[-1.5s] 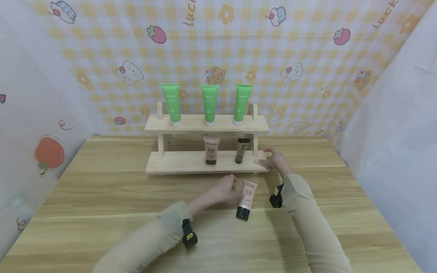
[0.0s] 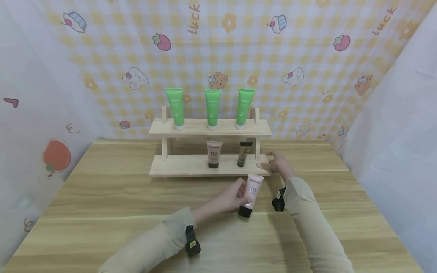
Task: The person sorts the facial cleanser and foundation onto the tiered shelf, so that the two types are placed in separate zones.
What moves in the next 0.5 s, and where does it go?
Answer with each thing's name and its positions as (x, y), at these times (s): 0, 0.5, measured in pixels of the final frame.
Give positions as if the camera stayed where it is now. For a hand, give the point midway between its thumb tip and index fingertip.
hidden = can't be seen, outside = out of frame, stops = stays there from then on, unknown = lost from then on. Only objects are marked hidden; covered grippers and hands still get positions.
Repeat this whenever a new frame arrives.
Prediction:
pink BB cream tube with black cap: (251, 196) (231, 185)
left hand: (248, 196) (230, 185)

